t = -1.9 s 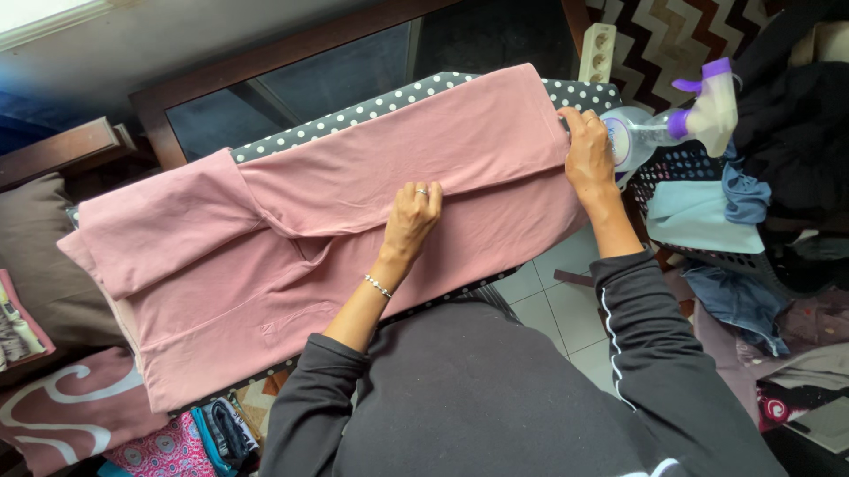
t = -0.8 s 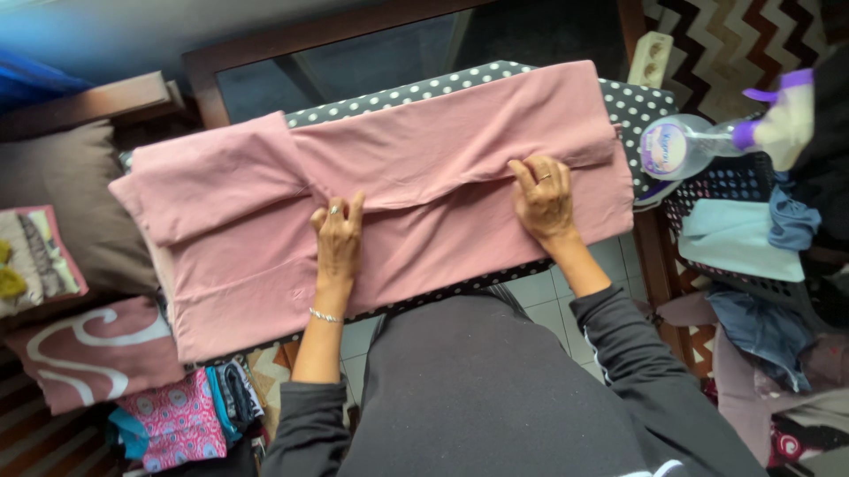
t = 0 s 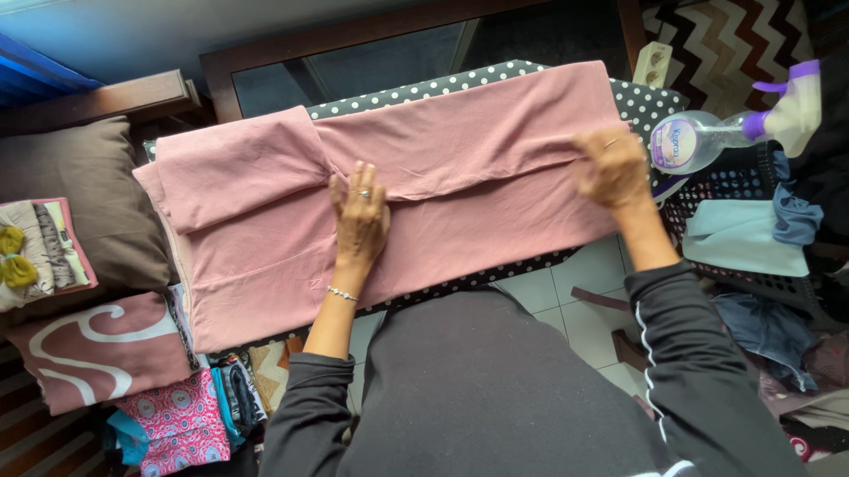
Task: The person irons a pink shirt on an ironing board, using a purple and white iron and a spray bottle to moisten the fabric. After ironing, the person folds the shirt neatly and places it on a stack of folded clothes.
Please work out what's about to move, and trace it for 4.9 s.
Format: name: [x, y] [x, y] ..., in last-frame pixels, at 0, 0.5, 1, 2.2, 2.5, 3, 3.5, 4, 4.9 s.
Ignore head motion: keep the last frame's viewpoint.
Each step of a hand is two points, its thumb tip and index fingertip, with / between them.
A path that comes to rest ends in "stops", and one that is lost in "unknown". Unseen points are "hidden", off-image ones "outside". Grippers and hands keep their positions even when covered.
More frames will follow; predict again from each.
pink T-shirt: [385, 205] [386, 204] [381, 210] [410, 213] [385, 233] [357, 223] [360, 222] [360, 225] [350, 228]
left hand: [379, 195]/[381, 192] [415, 188]/[420, 178] [402, 208]/[411, 195] [304, 272]/[300, 258] [232, 259]/[220, 241] [191, 247]/[192, 250] [202, 254]/[204, 253] [189, 193]/[177, 197] [217, 295]/[204, 285]
right hand: [583, 156]/[573, 137] [598, 132]/[596, 130] [623, 149]/[619, 153] [434, 192]/[427, 172] [381, 220]/[378, 197] [399, 214]/[370, 207] [406, 221]/[363, 201] [345, 161]/[329, 163] [287, 214]/[279, 202]

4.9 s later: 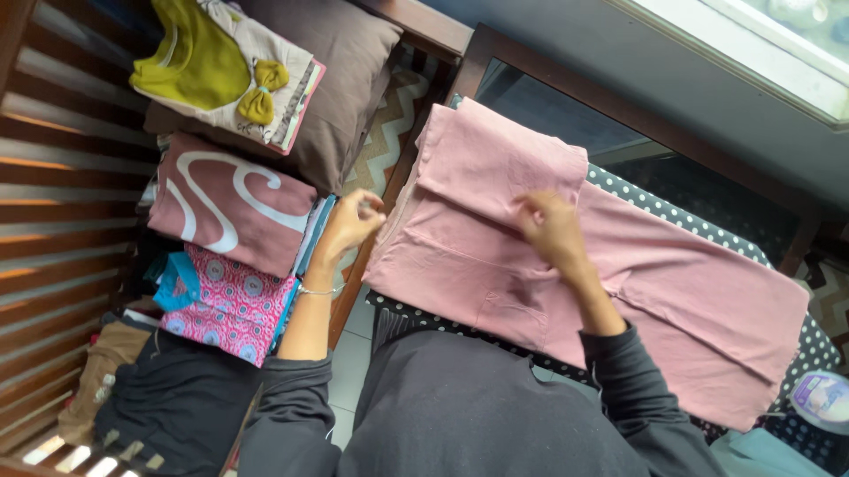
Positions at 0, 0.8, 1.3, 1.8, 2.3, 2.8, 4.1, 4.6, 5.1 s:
pink T-shirt: [570, 265] [582, 263] [583, 259] [584, 252] [601, 278] [577, 265] [609, 268] [585, 256] [571, 244]
left hand: [385, 219]/[378, 201] [441, 153]/[436, 147] [418, 246]/[408, 223] [405, 233]/[396, 223] [438, 229]/[439, 206] [584, 259]/[613, 242] [650, 245]/[662, 215] [648, 238]/[654, 194] [661, 268]/[672, 226]
right hand: [522, 211]/[521, 196] [571, 197]/[564, 182] [512, 309]/[501, 283] [505, 281]/[514, 263] [526, 306]/[533, 286] [714, 347]/[732, 346] [705, 264]/[722, 237] [763, 298]/[797, 289] [765, 345]/[776, 359]

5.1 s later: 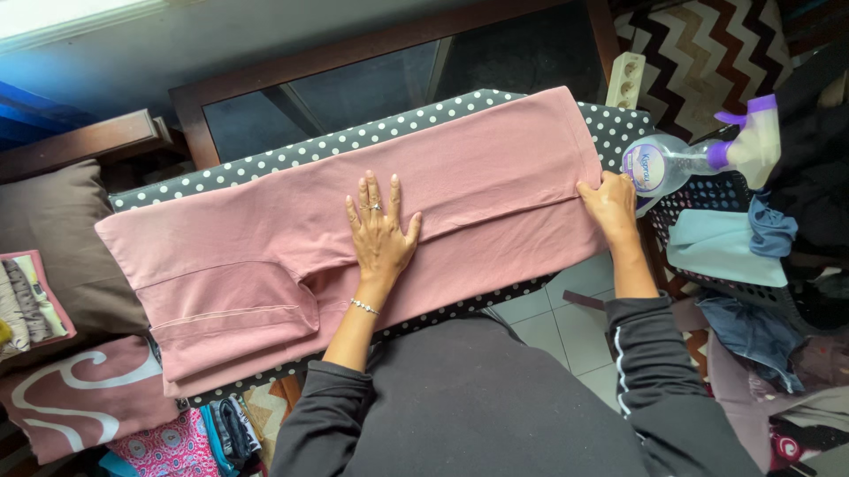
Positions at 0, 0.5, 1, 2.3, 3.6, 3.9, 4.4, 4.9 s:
pink T-shirt: [365, 238] [383, 235] [424, 223] [303, 255] [310, 247] [311, 246] [326, 238] [320, 237]
left hand: [419, 214]/[393, 176] [428, 229]/[411, 192] [460, 207]/[437, 171] [185, 290]/[207, 266] [234, 314]/[200, 310] [232, 316]/[199, 311] [318, 272]/[295, 248] [317, 264]/[287, 238]
right hand: [580, 183]/[602, 184] [619, 161]/[604, 152] [647, 131]/[627, 119] [226, 310]/[204, 264] [442, 282]/[409, 276] [454, 280]/[424, 278] [480, 274]/[465, 262] [486, 245]/[472, 226]

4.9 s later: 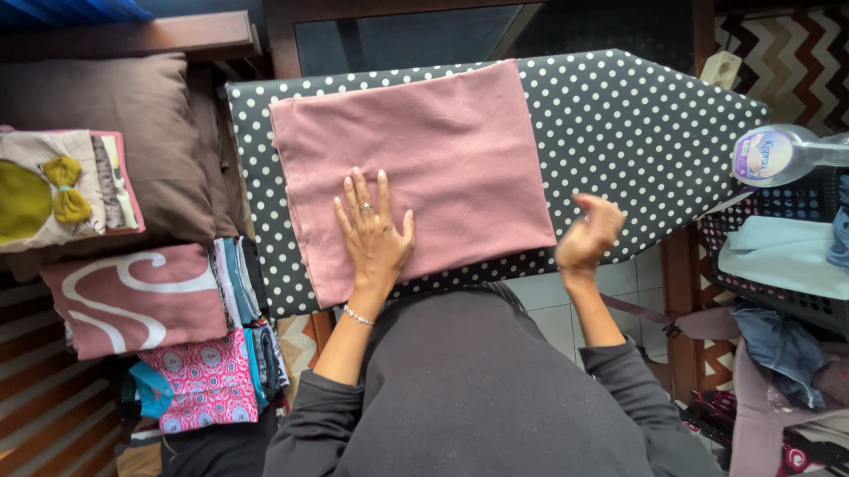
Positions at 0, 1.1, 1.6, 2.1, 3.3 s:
pink T-shirt: [414, 179] [420, 194] [414, 191] [368, 96] [351, 192]
left hand: [404, 206]/[381, 172] [345, 138]/[326, 104] [314, 151]/[302, 121] [198, 70]/[207, 69] [382, 268]/[364, 275]
right hand: [585, 217]/[578, 196] [490, 104]/[486, 67] [497, 100]/[490, 74] [552, 24]/[522, 9] [422, 99]/[413, 83]

